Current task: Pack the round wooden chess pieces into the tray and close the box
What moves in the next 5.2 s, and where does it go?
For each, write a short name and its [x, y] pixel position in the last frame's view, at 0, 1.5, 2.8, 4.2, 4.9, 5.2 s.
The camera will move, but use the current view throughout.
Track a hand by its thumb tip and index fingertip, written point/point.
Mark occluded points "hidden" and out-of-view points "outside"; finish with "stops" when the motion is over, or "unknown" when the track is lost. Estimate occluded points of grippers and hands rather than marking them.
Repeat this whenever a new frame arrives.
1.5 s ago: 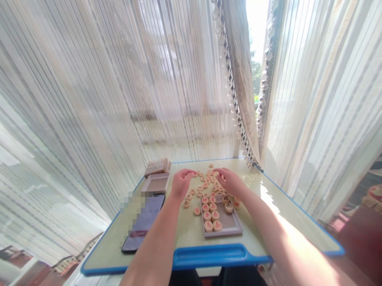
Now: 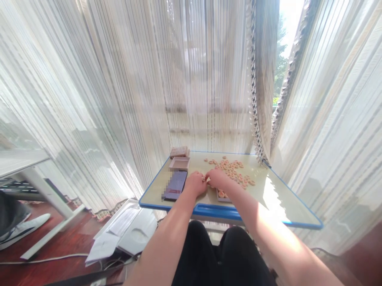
round wooden chess piece with black character: [207, 180] [237, 184] [236, 194] [236, 189] stops
left hand: [204, 180]/[202, 181] [236, 186]/[240, 182] [234, 199]/[231, 175] [231, 196]/[230, 175] stops
right hand: [208, 182]/[205, 182] [240, 187]/[238, 182] [239, 192]/[237, 190] stops

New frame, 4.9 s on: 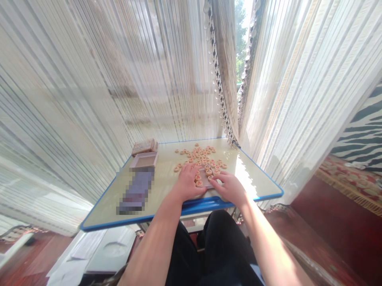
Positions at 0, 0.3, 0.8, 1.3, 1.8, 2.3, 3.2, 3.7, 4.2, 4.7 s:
left hand: [205, 188]/[202, 167] [205, 189]/[202, 167] [205, 188]/[203, 168] [205, 188]/[202, 167] [202, 185]/[196, 164] [201, 184]/[192, 163] [196, 142]/[199, 140] [201, 147]/[207, 146] [205, 150]/[208, 149] [207, 145]/[208, 147]
right hand: [212, 180]/[211, 182] [214, 181]/[211, 182] [210, 177]/[208, 173] [213, 176]/[211, 170] [213, 176]/[211, 171] [214, 175]/[212, 172] [218, 144]/[217, 142] [216, 153]/[213, 153] [216, 155]/[215, 156] [212, 148]/[213, 148]

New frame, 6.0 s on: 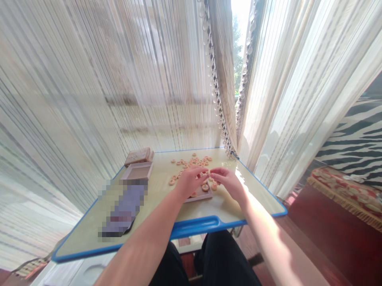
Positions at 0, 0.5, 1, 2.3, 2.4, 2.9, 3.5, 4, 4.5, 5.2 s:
round wooden chess piece with black character: [209, 173] [209, 175] [205, 180] [205, 186] stops
left hand: [209, 176]/[209, 173] [208, 176]/[210, 175] [201, 179]/[207, 178] [195, 178]/[201, 180] [194, 177]/[199, 179] [182, 164]/[187, 162] [167, 167]/[168, 161] [173, 164]/[174, 164] stops
right hand: [210, 174]/[210, 173] [212, 174]/[209, 176] [207, 184]/[209, 179] [206, 188]/[208, 187] [206, 188]/[208, 187] [207, 183]/[205, 179] [179, 163]/[176, 161] [178, 164]/[174, 165] [179, 164]/[176, 165] [180, 159]/[177, 159]

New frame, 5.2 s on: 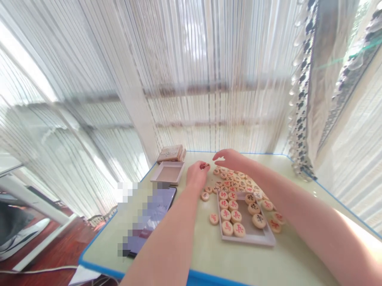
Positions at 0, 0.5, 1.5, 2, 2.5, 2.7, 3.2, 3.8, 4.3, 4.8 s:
round wooden chess piece with black character: [207, 166] [211, 157] [273, 224] [266, 229] [266, 231] [266, 229] [266, 230] [268, 229] [269, 230] [268, 233]
left hand: [209, 165]/[208, 165] [212, 158]/[211, 158] [242, 195]/[245, 192] [269, 240]/[266, 232] [272, 242]/[270, 237] [270, 240]/[267, 236] [270, 239]/[270, 237] [271, 239]/[268, 237] [273, 242]/[268, 242] [272, 243]/[270, 242]
right hand: [217, 162]/[213, 161] [212, 162]/[210, 160] [276, 236]/[270, 219] [270, 239]/[264, 222] [269, 239]/[267, 227] [270, 239]/[269, 230] [274, 237]/[270, 235] [275, 237]/[269, 236] [281, 241]/[268, 238] [281, 243]/[269, 240]

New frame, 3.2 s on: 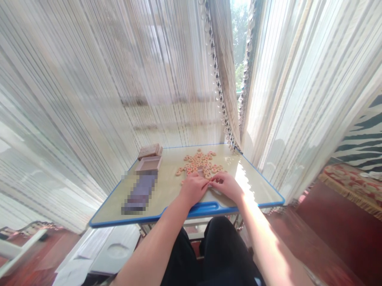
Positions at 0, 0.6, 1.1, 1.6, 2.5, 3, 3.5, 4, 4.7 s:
left hand: [209, 183]/[211, 184] [210, 183]/[210, 185] [210, 184]/[210, 187] [210, 185]/[211, 186] [209, 183]/[207, 185] [209, 183]/[207, 185] [201, 174]/[201, 174] [182, 152]/[183, 151] [183, 158]/[186, 158]
right hand: [211, 182]/[210, 183] [211, 181]/[210, 183] [214, 183]/[210, 184] [214, 184]/[210, 185] [213, 181]/[209, 177] [213, 181]/[209, 177] [211, 180]/[207, 177] [191, 156]/[190, 158] [190, 156]/[187, 157]

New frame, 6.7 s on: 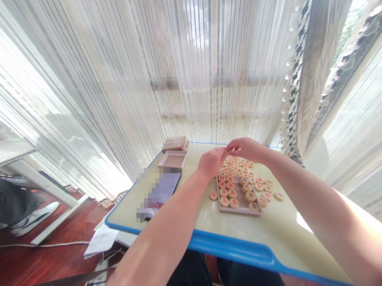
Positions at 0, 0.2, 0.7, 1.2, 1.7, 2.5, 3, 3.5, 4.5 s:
round wooden chess piece with black character: [227, 151] [236, 154] [271, 192] [261, 202] [262, 200] [259, 202] [254, 201] stops
left hand: [227, 153]/[226, 152] [238, 158]/[238, 156] [274, 196]/[275, 193] [259, 200]/[259, 200] [256, 205]/[251, 205] [254, 204]/[255, 205] [251, 197]/[251, 199] [241, 172]/[236, 177] [220, 159]/[221, 158]
right hand: [231, 152]/[226, 152] [240, 158]/[237, 155] [276, 195]/[270, 187] [262, 205]/[258, 197] [261, 206]/[255, 197] [263, 206]/[256, 203] [264, 205]/[260, 194] [269, 200]/[264, 184] [255, 163]/[246, 161]

